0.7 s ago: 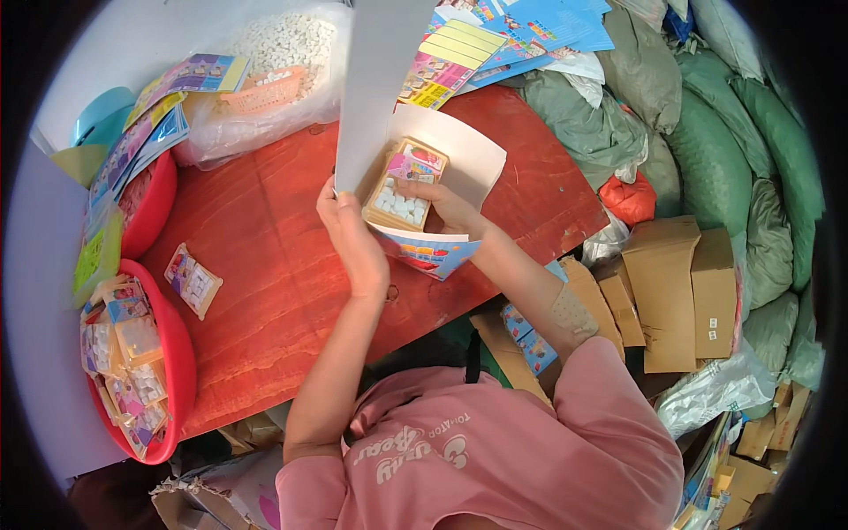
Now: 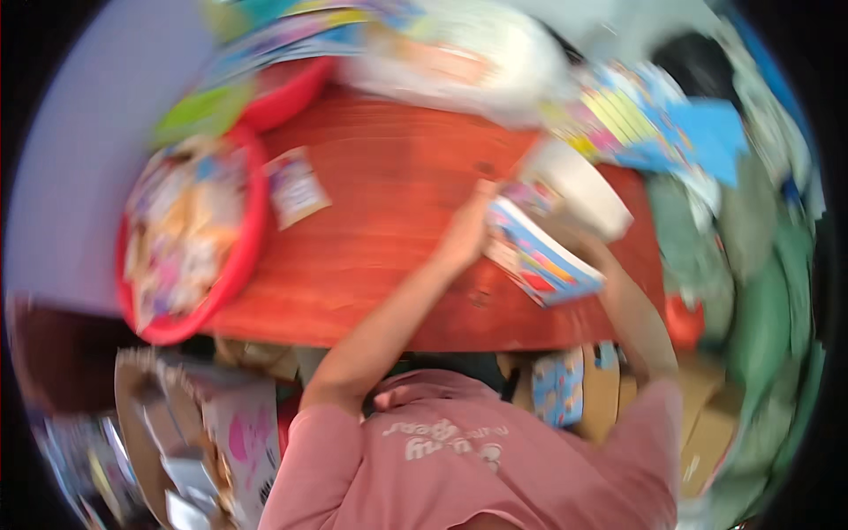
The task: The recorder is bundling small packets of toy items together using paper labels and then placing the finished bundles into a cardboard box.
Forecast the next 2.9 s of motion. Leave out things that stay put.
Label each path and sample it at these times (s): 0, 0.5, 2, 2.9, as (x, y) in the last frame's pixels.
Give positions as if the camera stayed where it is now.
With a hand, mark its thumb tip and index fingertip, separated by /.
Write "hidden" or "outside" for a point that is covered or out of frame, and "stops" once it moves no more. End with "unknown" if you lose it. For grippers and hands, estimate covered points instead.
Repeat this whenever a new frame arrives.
colorful cardboard display box: (554, 232) (510, 249) stops
stack of toy packets: hidden (156, 322) (150, 357) (319, 327)
bundle of toy packets with paper label: hidden (141, 229) (131, 324) (227, 174)
left hand: (454, 187)/(469, 189) (325, 295)/(325, 275) (132, 364)/(134, 325) (308, 334)/(292, 302)
right hand: (500, 210)/(487, 228) (447, 216)/(447, 219) (180, 340)/(129, 277) (277, 172)/(243, 127)

